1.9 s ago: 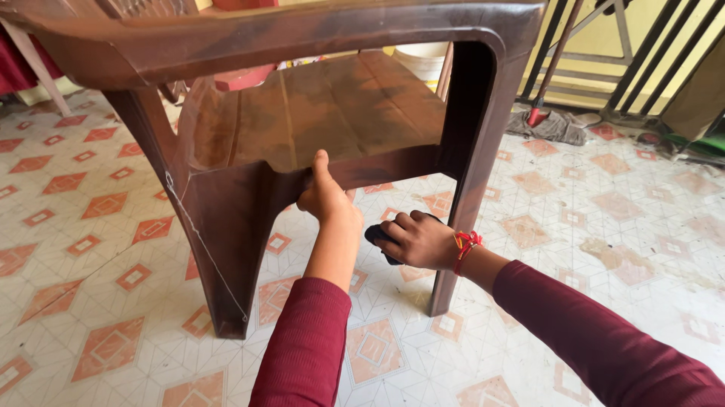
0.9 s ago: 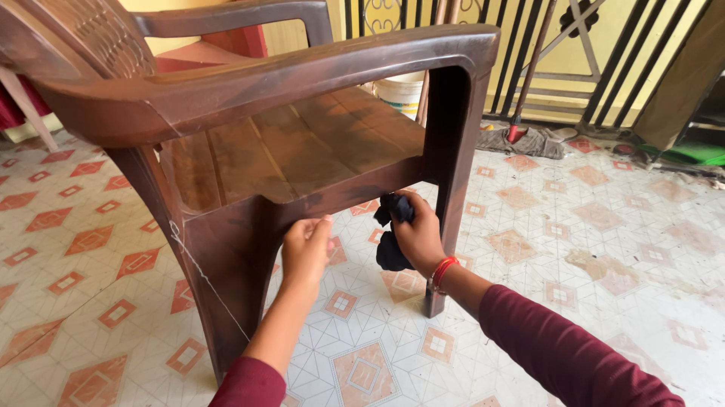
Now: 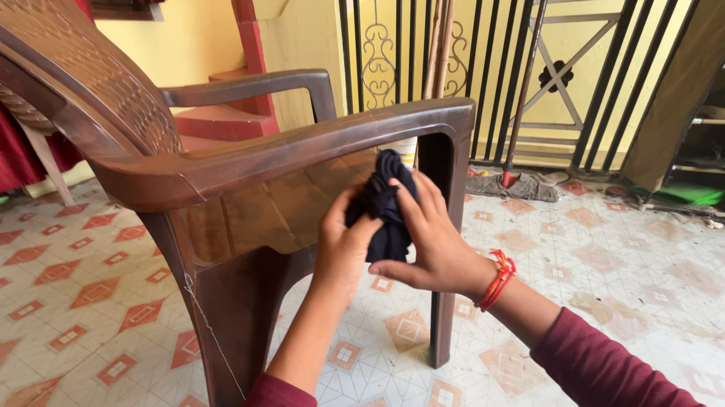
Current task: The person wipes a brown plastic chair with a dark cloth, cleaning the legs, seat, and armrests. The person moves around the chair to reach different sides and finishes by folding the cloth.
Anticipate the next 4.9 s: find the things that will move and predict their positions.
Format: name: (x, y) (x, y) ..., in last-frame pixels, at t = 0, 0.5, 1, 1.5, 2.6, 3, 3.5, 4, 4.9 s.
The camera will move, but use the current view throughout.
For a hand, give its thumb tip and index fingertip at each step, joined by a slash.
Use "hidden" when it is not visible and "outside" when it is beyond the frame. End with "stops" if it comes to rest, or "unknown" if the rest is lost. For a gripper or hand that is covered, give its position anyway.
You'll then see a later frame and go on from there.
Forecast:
dark cloth: (385, 209) (452, 125) (365, 134) (215, 168) (148, 174) (87, 164) (153, 200) (141, 160) (139, 167)
left hand: (378, 213)/(374, 190) (345, 189)/(333, 171) (231, 188)/(250, 180) (145, 210)/(199, 185) (51, 229)/(125, 210) outside/(74, 220) outside/(36, 227) outside/(61, 196) outside/(36, 204)
right hand: (377, 267)/(396, 181) (450, 147)/(471, 97) (367, 161)/(361, 118) (215, 226)/(194, 194) (168, 228)/(125, 193) (84, 219)/(75, 182) (117, 263)/(103, 224) (155, 176)/(119, 129) (119, 154)/(110, 134)

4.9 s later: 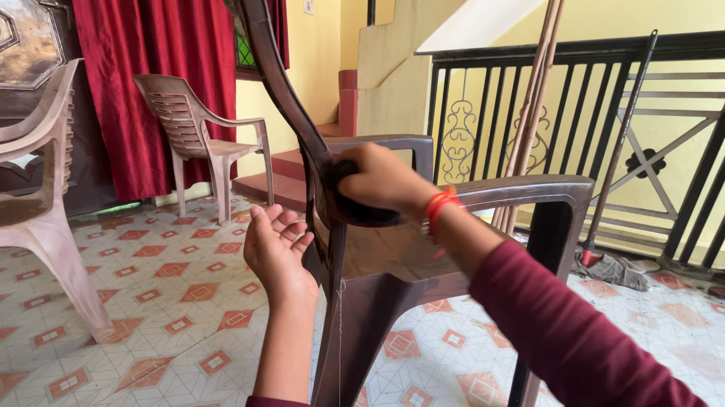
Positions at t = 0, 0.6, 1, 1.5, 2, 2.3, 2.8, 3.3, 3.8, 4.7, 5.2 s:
dark cloth: (353, 194) (327, 264) (372, 252) (337, 267) (342, 266) (352, 250) (350, 279) (337, 329) (332, 369) (407, 360) (409, 323)
white thread: (341, 333) (341, 333) (341, 333) (341, 333) (341, 333) (341, 333) (341, 333) (341, 333) (341, 333) (337, 286) hidden
left hand: (254, 210)/(280, 209) (265, 236)/(285, 235) (296, 248)/(315, 249) (283, 262)/(310, 261) (297, 261)/(317, 267) (297, 276)/(315, 282) (285, 297)/(297, 311) (297, 334)/(288, 347) (306, 364)/(294, 372) (321, 303)/(318, 303) (230, 376)/(227, 371)
right hand: (349, 184)/(339, 170) (351, 291)/(322, 257) (378, 274)/(373, 233) (355, 284)/(329, 260) (359, 286)/(335, 266) (367, 270)/(344, 239) (363, 295)/(341, 271) (356, 339)/(330, 329) (352, 379)/(331, 377) (422, 372)/(389, 355) (421, 325)/(396, 301)

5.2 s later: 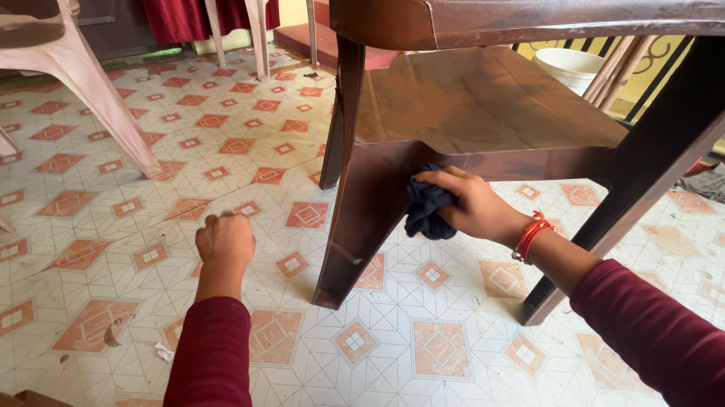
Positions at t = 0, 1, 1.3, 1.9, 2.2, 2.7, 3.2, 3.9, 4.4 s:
dark cloth: (428, 206) (350, 169) (338, 215) (339, 232) (325, 274) (320, 269) (315, 286) (317, 299) (354, 333)
left hand: (242, 232)/(241, 227) (276, 234)/(278, 238) (277, 237)/(283, 226) (275, 266)/(282, 263) (292, 271)/(294, 258) (293, 272)/(292, 265) (291, 285)/(289, 277) (295, 290)/(292, 285) (342, 315)/(342, 318)
right hand: (442, 210)/(416, 178) (370, 192)/(348, 174) (356, 232)/(339, 222) (353, 247)/(330, 231) (338, 287)/(321, 277) (333, 284)/(313, 255) (327, 293)/(310, 273) (327, 309)/(315, 298) (355, 334)/(345, 311)

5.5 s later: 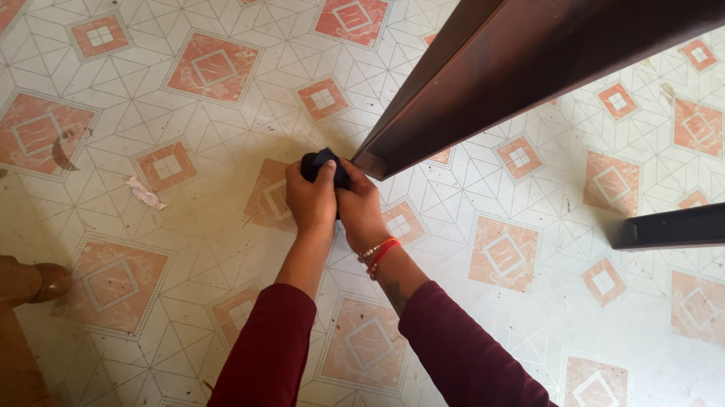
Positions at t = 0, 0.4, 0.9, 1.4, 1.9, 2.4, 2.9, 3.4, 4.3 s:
dark cloth: (323, 168) (389, 188) (330, 171) (378, 184) (338, 190) (367, 196) (348, 191) (370, 199) (370, 195)
left hand: (332, 164)/(312, 163) (399, 186)/(376, 176) (336, 168)/(318, 165) (387, 185)/(363, 175) (339, 168)/(336, 169) (368, 176)/(353, 178) (349, 168)/(345, 174) (371, 175)/(369, 182) (369, 173)/(361, 178)
right hand: (333, 187)/(335, 162) (392, 204)/(398, 185) (340, 192)/(341, 164) (389, 209)/(383, 182) (409, 175)/(352, 170) (452, 187)/(380, 178) (430, 181)/(363, 171) (464, 195)/(390, 180) (469, 192)/(395, 176)

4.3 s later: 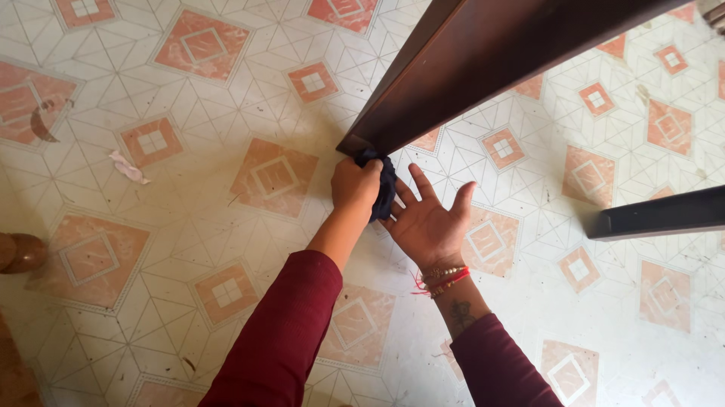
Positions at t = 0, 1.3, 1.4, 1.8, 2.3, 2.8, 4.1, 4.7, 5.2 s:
dark cloth: (379, 183) (438, 198) (437, 193) (481, 131) outside (596, 5) (520, 48) (472, 77) outside
left hand: (380, 161)/(371, 166) (443, 184)/(439, 181) (447, 175)/(445, 177) (470, 66)/(482, 89) outside outside outside outside outside
right hand: (477, 181)/(406, 164) (453, 208)/(455, 186) (448, 201)/(469, 179) (444, 181)/(518, 85) outside (571, 49)/(580, 9) (507, 86)/(506, 68) (466, 118)/(465, 102) outside

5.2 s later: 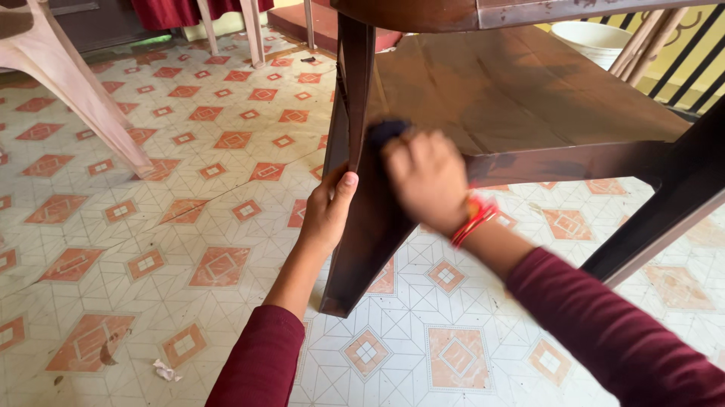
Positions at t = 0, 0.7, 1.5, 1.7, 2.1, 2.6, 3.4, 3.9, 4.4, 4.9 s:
dark cloth: (389, 136) (380, 132) (366, 178) (366, 177) (383, 155) (367, 173) (369, 171) (358, 231) (390, 256) (400, 260)
left hand: (351, 174)/(356, 164) (350, 175)/(355, 164) (343, 170)/(355, 174) (343, 170)/(349, 167) (349, 172)/(343, 168) (347, 173)/(348, 170) (340, 168)/(344, 168) (339, 167)/(343, 174) (392, 298)/(346, 251) (393, 221)/(394, 234)
right hand: (401, 167)/(394, 146) (393, 153)/(386, 113) (383, 207)/(371, 183) (375, 174)/(379, 136) (378, 145)/(390, 125) (379, 212)/(367, 188) (372, 172)/(372, 136) (359, 234)/(350, 222) (393, 224)/(387, 215) (449, 261)/(448, 250)

